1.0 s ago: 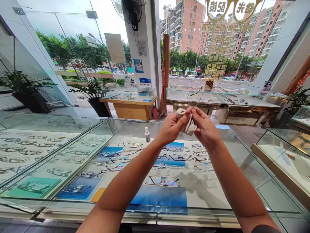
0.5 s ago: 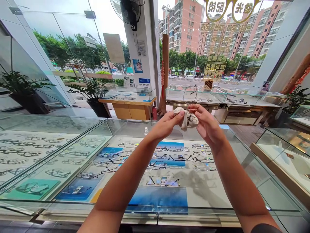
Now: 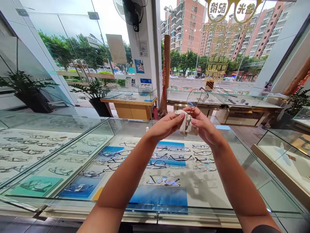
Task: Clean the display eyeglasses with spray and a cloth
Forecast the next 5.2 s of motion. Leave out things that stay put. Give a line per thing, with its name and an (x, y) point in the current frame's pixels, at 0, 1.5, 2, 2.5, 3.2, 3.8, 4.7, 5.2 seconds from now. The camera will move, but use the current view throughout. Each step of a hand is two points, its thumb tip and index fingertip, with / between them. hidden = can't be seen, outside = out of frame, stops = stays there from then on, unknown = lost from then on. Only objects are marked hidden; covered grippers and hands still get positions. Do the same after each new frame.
thin dark-framed eyeglasses: (193, 107) (195, 111) (194, 111) (198, 113) (189, 115) (189, 114) (191, 110) (190, 108)
left hand: (185, 114)/(189, 122) (192, 117)/(196, 119) (191, 118)/(197, 117) (181, 109)/(184, 118) (181, 111)/(180, 122) (182, 115)/(181, 129) (192, 123)/(190, 121) (191, 120)/(190, 117)
right hand: (190, 120)/(185, 111) (192, 111)/(186, 113) (191, 112)/(183, 115) (200, 108)/(192, 111) (192, 116)/(183, 119) (191, 112)/(185, 115) (191, 111)/(185, 115) (188, 112)/(183, 115)

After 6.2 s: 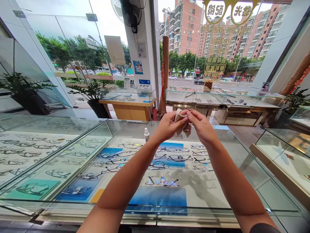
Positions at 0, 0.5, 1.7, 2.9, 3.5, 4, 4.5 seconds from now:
beige cleaning cloth: (183, 122) (169, 113) (176, 111) (157, 103) (154, 104) (158, 106) (158, 106)
thin dark-framed eyeglasses: (190, 109) (193, 114) (195, 123) (187, 105) (186, 104) stops
left hand: (189, 119)/(189, 119) (169, 100)/(168, 110) (189, 130)/(184, 112) (180, 112)/(152, 92) (177, 112)/(152, 99) (179, 109)/(160, 93) (180, 110)/(161, 94)
right hand: (187, 112)/(181, 115) (200, 106)/(194, 112) (201, 115)/(196, 128) (197, 112)/(206, 98) (196, 111)/(204, 95) (196, 110)/(205, 97) (195, 109)/(203, 99)

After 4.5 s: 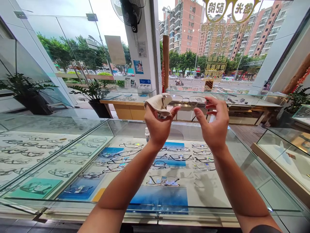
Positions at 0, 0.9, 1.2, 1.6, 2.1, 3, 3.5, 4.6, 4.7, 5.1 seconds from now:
left hand: (180, 109)/(161, 93) (178, 107)/(166, 96) (178, 108)/(164, 97) (178, 109)/(160, 98) (179, 108)/(163, 98) (177, 108)/(155, 94) (177, 109)/(156, 100) (179, 106)/(168, 100) (180, 107)/(169, 102) (180, 109)/(164, 98)
right hand: (196, 108)/(204, 98) (198, 109)/(205, 99) (199, 110)/(204, 98) (199, 110)/(203, 99) (200, 109)/(206, 97) (198, 111)/(205, 98) (195, 111)/(202, 98) (207, 105)/(203, 102) (206, 106)/(203, 103) (209, 104)/(206, 102)

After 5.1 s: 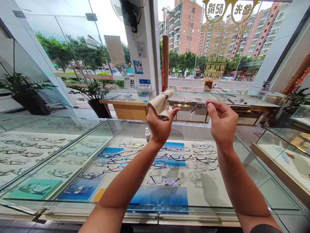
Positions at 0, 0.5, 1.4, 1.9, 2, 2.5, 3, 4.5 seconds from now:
beige cleaning cloth: (161, 104) (161, 105) (158, 156) (160, 177) (162, 177) (122, 181) (73, 181) (77, 180)
thin dark-framed eyeglasses: (187, 104) (190, 104) (186, 161) (182, 177) (182, 181) (204, 190) (205, 186) (184, 156)
left hand: (180, 109)/(164, 98) (181, 111)/(164, 98) (179, 164)/(162, 148) (182, 188)/(168, 163) (182, 192)/(169, 165) (116, 175)/(120, 169) (87, 163)/(78, 176) (180, 158)/(179, 158)
right hand: (209, 104)/(206, 102) (214, 103)/(210, 100) (202, 158)/(199, 150) (190, 180)/(190, 181) (188, 183)/(189, 185) (209, 196)/(205, 189) (210, 189)/(206, 183) (215, 143)/(215, 135)

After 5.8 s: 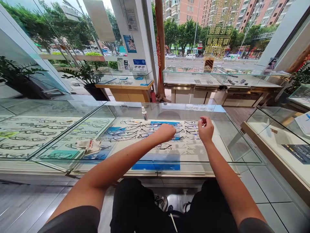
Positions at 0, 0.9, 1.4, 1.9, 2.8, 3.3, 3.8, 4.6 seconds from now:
thin dark-framed eyeglasses: (178, 131) (177, 127) (168, 110) (169, 113) (171, 114) (170, 113) (175, 114) (168, 112)
left hand: (171, 135)/(170, 137) (172, 130)/(173, 132) (168, 110)/(167, 112) (168, 113)/(168, 114) (171, 116)/(170, 118) (170, 115)/(169, 117) (172, 116)/(172, 118) (169, 114)/(168, 117)
right hand: (200, 121)/(200, 118) (204, 121)/(204, 118) (183, 114)/(182, 114) (171, 118)/(172, 119) (188, 109)/(193, 104) (179, 116)/(182, 114) (177, 118)/(180, 111) (171, 121)/(170, 112)

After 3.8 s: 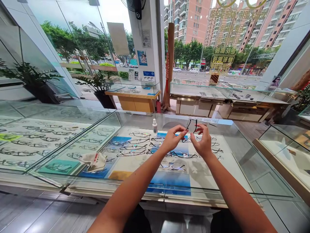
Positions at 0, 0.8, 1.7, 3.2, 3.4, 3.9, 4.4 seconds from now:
thin dark-framed eyeglasses: (190, 128) (183, 126) (196, 126) (185, 133) (184, 134) (192, 128) (193, 127)
small white spray bottle: (155, 126) (155, 126) (154, 124) (173, 129) (173, 129) (180, 136) (157, 118)
left hand: (188, 131)/(187, 133) (185, 129)/(182, 131) (162, 126)/(159, 123) (178, 126)/(175, 133) (178, 126)/(175, 133) (187, 135)/(185, 139) (159, 120)/(159, 119)
right hand: (192, 133)/(196, 125) (185, 136)/(185, 126) (194, 130)/(191, 126) (185, 137)/(181, 138) (185, 138)/(180, 139) (192, 131)/(187, 130) (193, 130)/(189, 129)

